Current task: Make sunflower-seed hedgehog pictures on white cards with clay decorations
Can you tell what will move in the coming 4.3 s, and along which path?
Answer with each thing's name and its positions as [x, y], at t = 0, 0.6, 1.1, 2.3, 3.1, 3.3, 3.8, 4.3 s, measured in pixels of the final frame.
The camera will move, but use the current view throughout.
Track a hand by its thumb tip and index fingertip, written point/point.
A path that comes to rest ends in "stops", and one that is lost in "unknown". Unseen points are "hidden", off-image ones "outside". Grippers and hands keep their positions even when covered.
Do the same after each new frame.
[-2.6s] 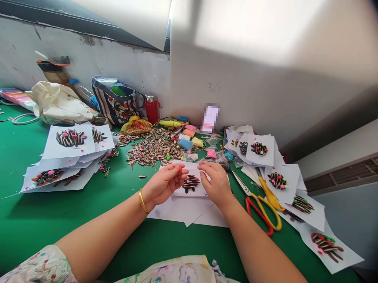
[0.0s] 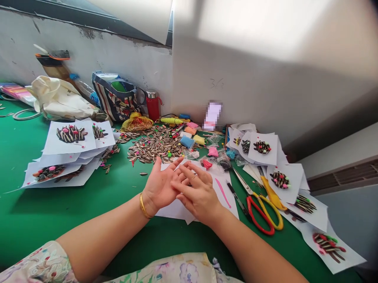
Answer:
white card with sunflower-seed hedgehog: [192, 182] [192, 182] [191, 181] [190, 181] [190, 181] [189, 182] [186, 188] [186, 188]
pink clay in plastic wrapper: [213, 152] [213, 152] [213, 152] [213, 152] [211, 151] [211, 151] [184, 169] [194, 177]
small bit of red clay: hidden [203, 169] [203, 178] [195, 180] hidden hidden hidden hidden
left hand: [160, 155]/[182, 157] [181, 162]/[185, 161] [182, 195]/[187, 173] [181, 197]/[187, 174] [187, 179]/[186, 170] [186, 176]/[185, 169] [182, 164]/[182, 166] [187, 171]/[181, 171]
right hand: [177, 197]/[171, 187] [205, 172]/[202, 167] [205, 179]/[203, 178] [196, 182]/[196, 182] [214, 151]/[217, 153] [213, 147]/[217, 150] [188, 173]/[188, 168] [191, 183]/[189, 174]

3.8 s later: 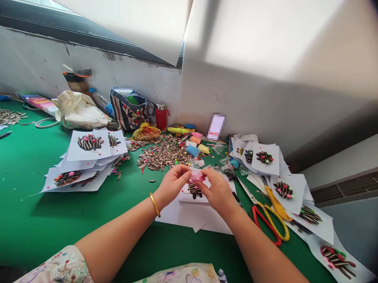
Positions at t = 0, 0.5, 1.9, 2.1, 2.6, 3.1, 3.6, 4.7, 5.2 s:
pink clay in plastic wrapper: [197, 176] [206, 185] [208, 188] [208, 189] [209, 188] [210, 187] [212, 187] stops
left hand: [192, 172]/[191, 174] [197, 179]/[191, 179] [199, 188]/[199, 187] [200, 188]/[200, 189] [200, 187]/[201, 188] [200, 187]/[199, 188] [201, 189]/[204, 188] [199, 187]/[202, 186] [199, 187]/[200, 186]
right hand: [197, 181]/[197, 176] [200, 190]/[197, 181] [203, 188]/[203, 188] [203, 190]/[203, 189] [204, 189]/[204, 188] [205, 189]/[204, 189] [202, 189]/[205, 189] stops

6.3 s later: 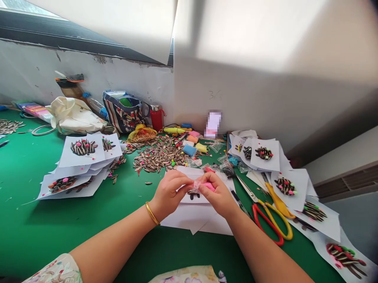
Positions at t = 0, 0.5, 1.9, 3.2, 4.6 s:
white card with sunflower-seed hedgehog: [194, 197] [194, 197] [194, 197] [194, 189] [196, 189]
pink clay in plastic wrapper: [206, 186] [206, 187] [213, 170] [214, 160] [214, 160]
left hand: [191, 186]/[195, 184] [193, 185]/[190, 185] [188, 176]/[188, 174] [187, 183]/[193, 177] [186, 182]/[191, 176]
right hand: [199, 185]/[203, 186] [199, 185]/[202, 185] [210, 169]/[205, 164] [200, 179]/[196, 179] [209, 178]/[205, 177]

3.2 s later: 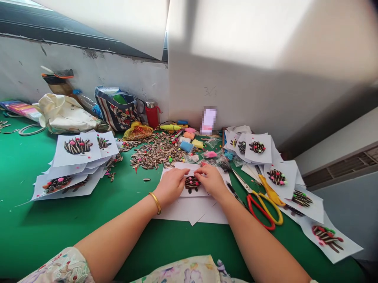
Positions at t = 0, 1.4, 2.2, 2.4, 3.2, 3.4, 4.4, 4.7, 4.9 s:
white card with sunflower-seed hedgehog: [191, 183] [193, 183] [194, 186] [194, 187] [108, 221] [97, 216] stops
left hand: [184, 178]/[190, 172] [184, 177]/[188, 172] [179, 176]/[180, 177] [177, 176]/[177, 178] [100, 200]/[100, 201] [83, 198]/[91, 197] [126, 201]/[123, 187] [136, 176]/[125, 165] [135, 170]/[120, 159]
right hand: [196, 174]/[193, 174] [206, 172]/[201, 172] [207, 178]/[204, 171] [206, 174]/[203, 172] [203, 174]/[201, 173] [202, 175]/[200, 173] stops

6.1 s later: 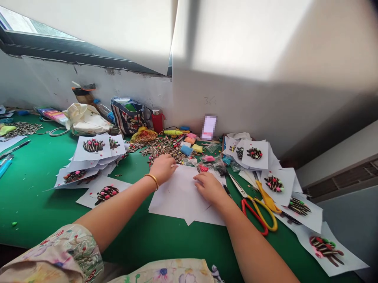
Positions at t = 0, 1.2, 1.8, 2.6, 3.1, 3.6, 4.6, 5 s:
small blank white paper sheet: [190, 193] [191, 166] [189, 161] [180, 157] [188, 175] [185, 174] [184, 177] [181, 167]
left hand: [178, 167]/[176, 165] [177, 163]/[173, 164] [184, 170]/[185, 165] [183, 168]/[185, 165] [190, 180]/[191, 182] [189, 176]/[188, 181] [189, 179]/[187, 184] [186, 173]/[187, 172]
right hand: [197, 184]/[193, 179] [209, 172]/[208, 162] [204, 176]/[202, 168] [202, 170]/[205, 170] [200, 178]/[200, 181] [199, 178]/[199, 181] [199, 184]/[198, 186] [200, 178]/[200, 179]

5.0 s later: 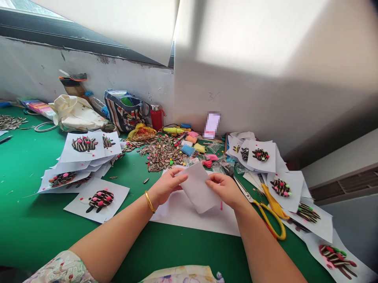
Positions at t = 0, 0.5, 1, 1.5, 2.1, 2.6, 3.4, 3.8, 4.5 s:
small blank white paper sheet: [199, 187] [195, 181] [198, 180] [196, 181] [196, 180] [198, 176] [193, 208] [194, 215] [193, 217]
left hand: [190, 177]/[190, 176] [193, 180]/[192, 175] [189, 176]/[189, 175] [184, 170]/[182, 170] [186, 171]/[187, 173] [192, 176]/[189, 182] [192, 190]/[190, 198] [186, 200]/[184, 207] [184, 202]/[185, 208]
right hand: [205, 182]/[204, 183] [204, 176]/[202, 177] [205, 175]/[204, 176] [203, 177]/[202, 179] [204, 176]/[203, 177] [207, 173]/[205, 173] [200, 185]/[197, 181] [200, 197]/[199, 204] [208, 203]/[206, 209]

